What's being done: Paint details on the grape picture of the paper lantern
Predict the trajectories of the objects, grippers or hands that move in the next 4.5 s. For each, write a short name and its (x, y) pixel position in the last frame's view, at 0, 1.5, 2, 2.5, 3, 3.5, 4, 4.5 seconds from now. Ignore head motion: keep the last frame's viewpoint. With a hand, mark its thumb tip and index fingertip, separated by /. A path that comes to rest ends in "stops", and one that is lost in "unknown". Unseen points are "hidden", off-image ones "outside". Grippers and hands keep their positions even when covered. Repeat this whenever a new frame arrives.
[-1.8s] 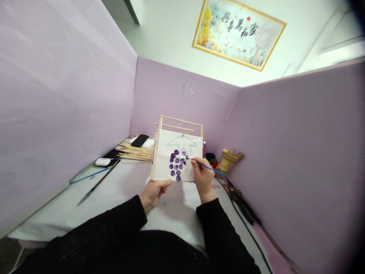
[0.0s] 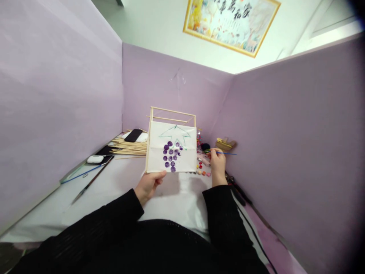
thin blue paintbrush: (220, 153) hidden (201, 156) (222, 154) (207, 157) (205, 158) stops

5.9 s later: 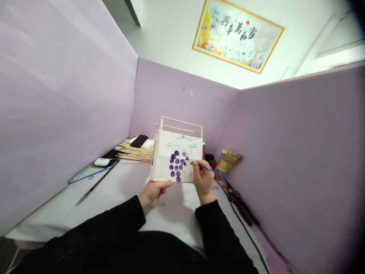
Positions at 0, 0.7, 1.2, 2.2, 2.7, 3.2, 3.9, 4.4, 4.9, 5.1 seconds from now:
thin blue paintbrush: (208, 169) (216, 171) (211, 169) (210, 169) (211, 169) (212, 170) (239, 167) (204, 165) stops
right hand: (195, 164)/(193, 164) (201, 165)/(199, 165) (199, 165)/(196, 163) (197, 164)/(195, 162) (199, 164)/(196, 163) (199, 165)/(197, 164) (224, 161)/(221, 161) (196, 172)/(196, 171) stops

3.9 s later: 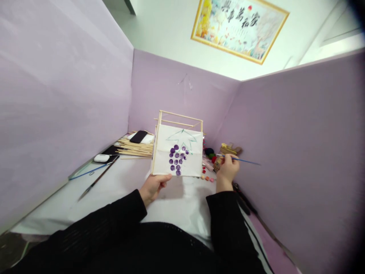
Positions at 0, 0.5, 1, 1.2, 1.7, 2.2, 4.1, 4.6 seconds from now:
thin blue paintbrush: (238, 160) (204, 159) (203, 160) (204, 160) (204, 160) (205, 160) (206, 161) (210, 166)
right hand: (224, 155)/(220, 155) (196, 166)/(196, 165) stops

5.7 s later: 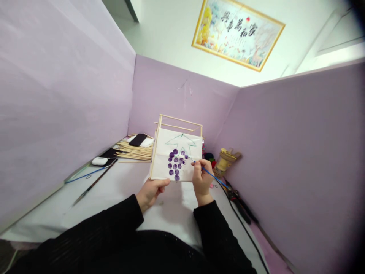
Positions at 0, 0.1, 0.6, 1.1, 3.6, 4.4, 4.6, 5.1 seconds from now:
thin blue paintbrush: (207, 171) (207, 171) (207, 172) (208, 173) (224, 166) (213, 163) (204, 166) (204, 167)
left hand: (170, 181)/(167, 180) (170, 181)/(166, 180) (170, 181)/(166, 179) (170, 181)/(166, 179) (168, 173)/(163, 173) (163, 167)/(161, 171) stops
right hand: (198, 163)/(195, 165) (198, 164)/(195, 165) (197, 165)/(195, 166) (198, 165)/(195, 167) (220, 162)/(219, 160) (208, 164)/(206, 166) (201, 168)/(201, 170) (201, 167)/(199, 170)

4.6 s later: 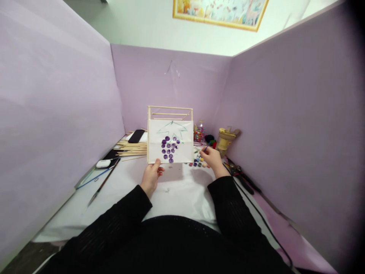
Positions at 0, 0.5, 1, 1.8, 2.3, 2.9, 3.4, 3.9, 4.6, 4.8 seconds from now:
thin blue paintbrush: (204, 150) (204, 151) (204, 151) (203, 152) (203, 152) (213, 147) (200, 152) stops
right hand: (201, 152)/(201, 154) (201, 151)/(200, 155) (202, 153)/(200, 155) (201, 155)/(199, 157) (201, 153)/(200, 157) (211, 145)/(206, 141) (192, 151)/(191, 152) stops

